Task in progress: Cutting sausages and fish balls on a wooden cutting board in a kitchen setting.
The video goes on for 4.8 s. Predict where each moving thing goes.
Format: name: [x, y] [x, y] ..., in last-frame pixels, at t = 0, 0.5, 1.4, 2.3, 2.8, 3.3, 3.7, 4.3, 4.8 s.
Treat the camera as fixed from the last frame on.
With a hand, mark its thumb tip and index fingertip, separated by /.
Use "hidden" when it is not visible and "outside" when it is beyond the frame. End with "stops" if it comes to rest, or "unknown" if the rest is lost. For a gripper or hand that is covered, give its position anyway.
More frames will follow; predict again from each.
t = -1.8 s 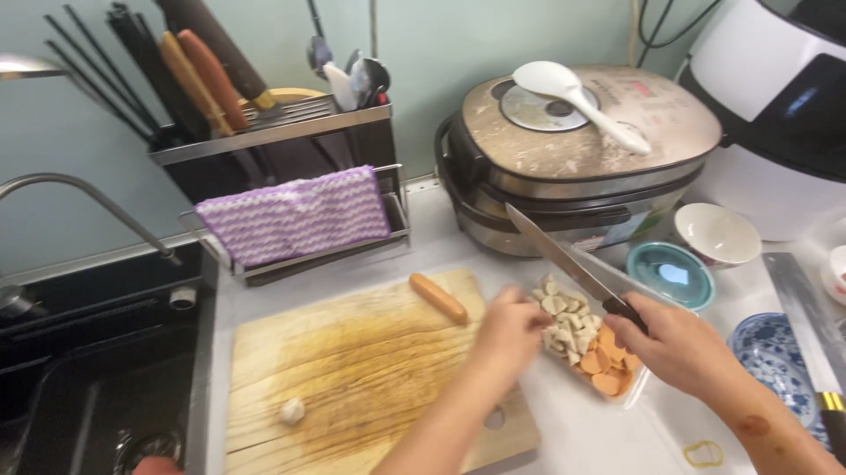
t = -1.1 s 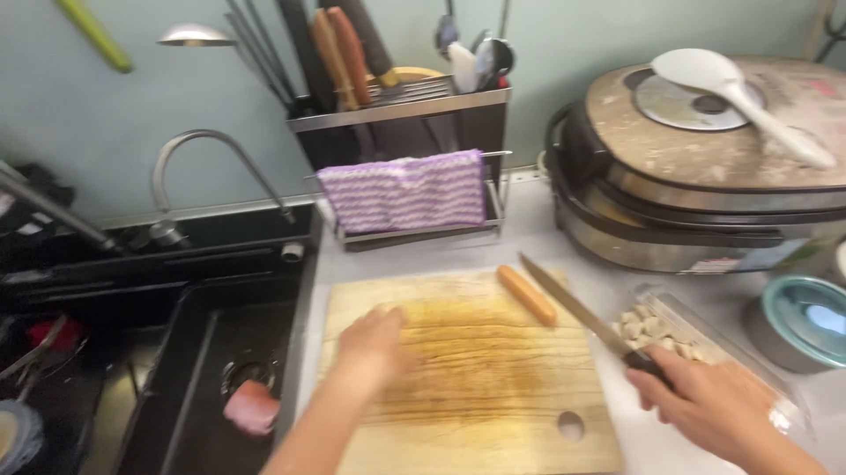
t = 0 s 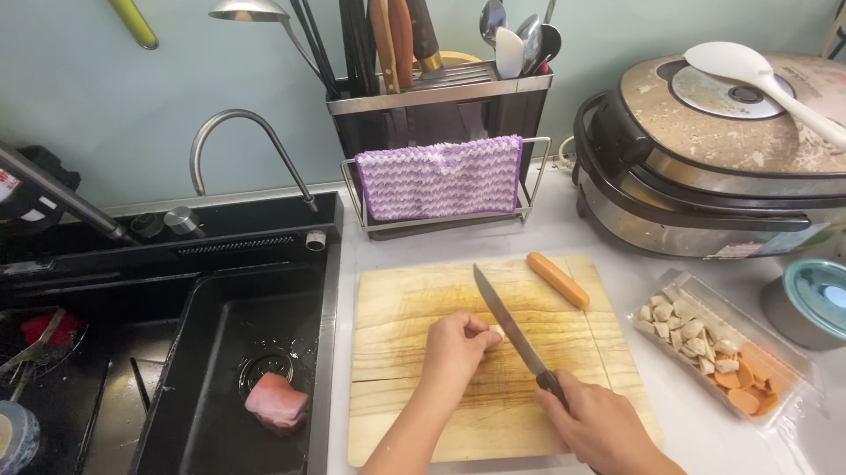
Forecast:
kitchen knife with dark wooden handle: [531, 359] [513, 362] [508, 372] [546, 367] [534, 370] [568, 362] [549, 346] [557, 347] [700, 314]
left hand: [496, 335]/[487, 335] [491, 334]/[485, 342] [474, 338]/[471, 342] [513, 331]/[490, 340] [507, 339]/[494, 346] [487, 348]/[470, 319] [472, 332]/[480, 325] [501, 325]/[507, 314] [621, 295]/[621, 290]
right hand: [541, 395]/[556, 405] [525, 396]/[546, 401] [527, 410]/[546, 413] [562, 409]/[586, 418] [551, 409]/[572, 417] [578, 396]/[594, 417] [562, 378]/[575, 393] [573, 374]/[564, 388] [715, 354]/[716, 367]

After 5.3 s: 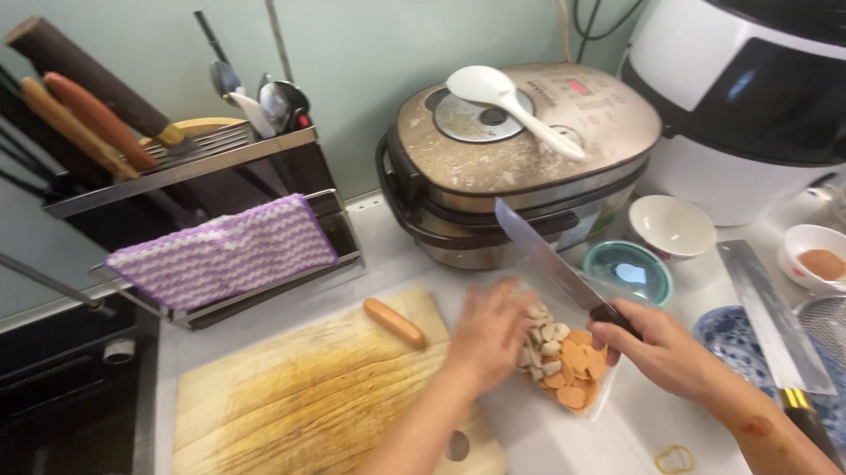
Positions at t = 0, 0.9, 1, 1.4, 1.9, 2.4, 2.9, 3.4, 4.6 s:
kitchen knife with dark wooden handle: [584, 293] [363, 416] [361, 420] [348, 415] [374, 430] [354, 422] [369, 439] [355, 415] [340, 409]
orange sausage: [394, 323] [347, 357] [341, 361] [318, 377] [320, 375] [320, 381] [324, 382] hidden hidden
clear plastic clamshell container: [563, 351] [522, 355] stops
left hand: [523, 324]/[531, 298] [313, 379]/[303, 386] [312, 380]/[302, 388] [307, 381]/[299, 389] [304, 380]/[297, 394] stops
right hand: [600, 329]/[599, 338] [379, 455]/[395, 442] [376, 458]/[394, 446] [364, 455]/[387, 452] outside/[411, 464] [372, 462]/[395, 455] outside/[406, 463] [370, 453]/[396, 450] [357, 442]/[382, 440]

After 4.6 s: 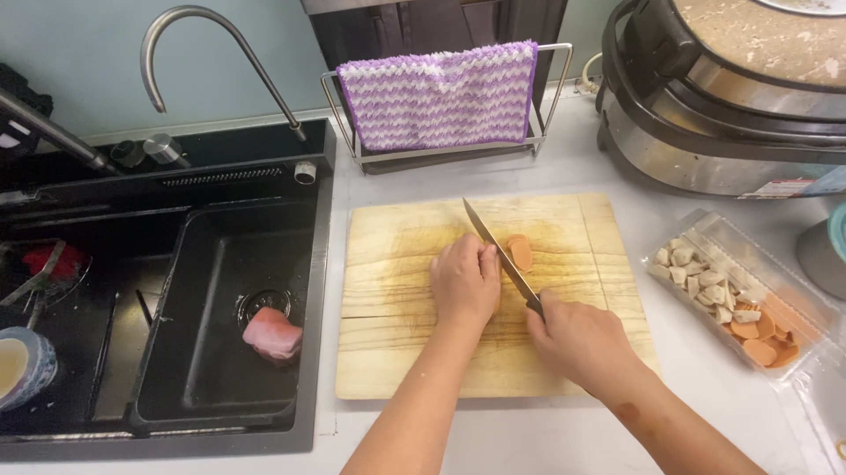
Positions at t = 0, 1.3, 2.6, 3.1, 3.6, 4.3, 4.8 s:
kitchen knife with dark wooden handle: [518, 280] [529, 311] [540, 300] [516, 288] [534, 298] [544, 324] [530, 301]
right hand: [532, 314]/[553, 322] [541, 347]/[562, 348] [555, 337]/[581, 348] [529, 319]/[551, 330] [553, 337]/[578, 347] [560, 363]/[582, 369] [544, 339]/[572, 349]

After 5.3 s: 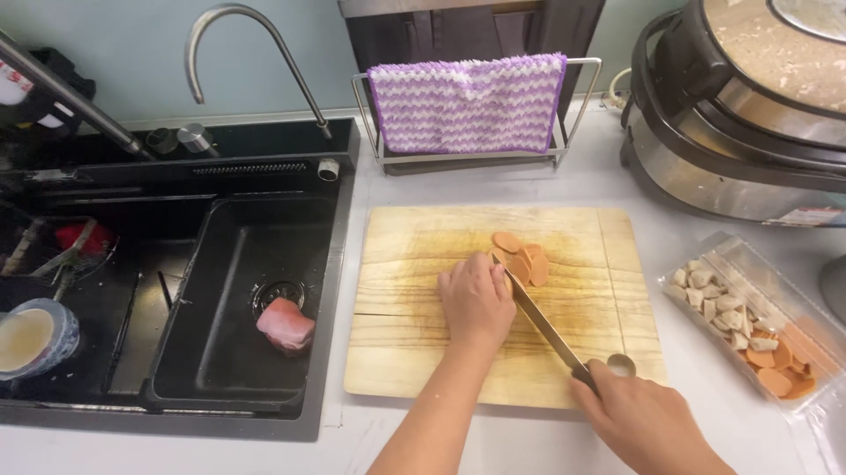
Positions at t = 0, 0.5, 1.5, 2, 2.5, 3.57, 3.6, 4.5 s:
kitchen knife with dark wooden handle: [556, 340] [545, 301] [508, 289] [527, 309] [499, 286] [500, 296] [505, 305] [500, 299]
left hand: [499, 266]/[494, 276] [489, 275]/[473, 271] [479, 256]/[467, 262] [480, 256]/[466, 265] [479, 256]/[466, 267] [475, 259]/[464, 263] stops
right hand: [577, 384]/[594, 382] [565, 336]/[584, 342] [514, 323]/[537, 336] [540, 347]/[561, 353] [506, 317]/[526, 330] [513, 336]/[534, 335] [517, 345]/[538, 340] [513, 338]/[537, 346]

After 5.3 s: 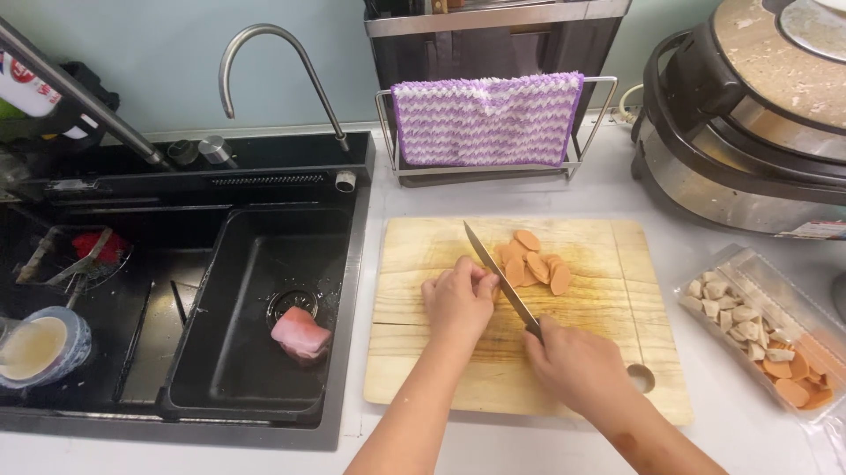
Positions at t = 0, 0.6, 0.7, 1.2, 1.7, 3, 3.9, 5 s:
kitchen knife with dark wooden handle: [517, 303] [545, 312] [536, 313] [523, 309] [548, 328] [531, 323] stops
right hand: [529, 337]/[551, 346] [558, 350]/[583, 360] [551, 349]/[575, 359] [533, 340]/[556, 348] [563, 373]/[585, 380] [547, 360]/[570, 366] stops

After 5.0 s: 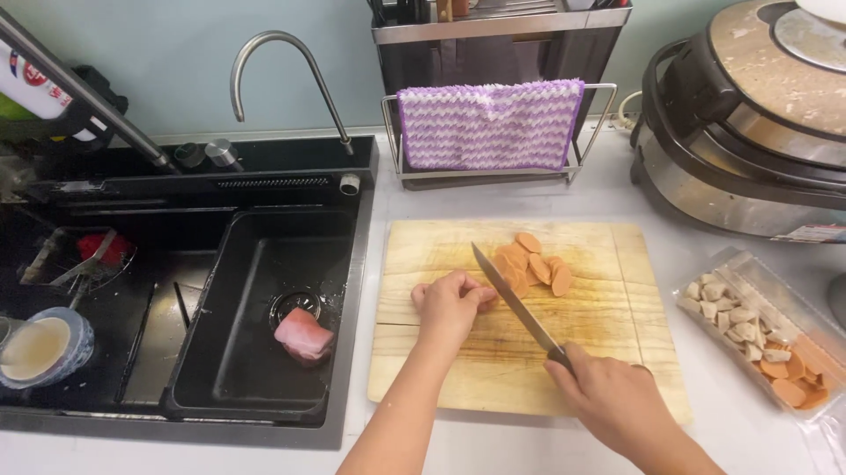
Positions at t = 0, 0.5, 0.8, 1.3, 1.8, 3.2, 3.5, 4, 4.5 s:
kitchen knife with dark wooden handle: [535, 329] [515, 319] [534, 344] [572, 312] [601, 306] [626, 280] stops
bunch of sausage slices: [531, 267] [531, 267] [531, 267] [524, 268] [535, 269] outside outside outside [843, 321]
clear plastic clamshell container: [759, 335] [759, 335] [759, 335] [759, 335] [759, 335] outside outside outside [809, 313]
left hand: [492, 290]/[486, 298] [491, 295]/[484, 303] [494, 298]/[483, 301] [489, 288]/[481, 277] [520, 259]/[518, 262] outside outside outside [751, 270]/[743, 256]
right hand: [551, 365]/[574, 372] [527, 354]/[548, 359] [551, 384]/[568, 384] [584, 343]/[604, 344] [618, 349]/[637, 322] outside outside outside [788, 346]/[817, 315]

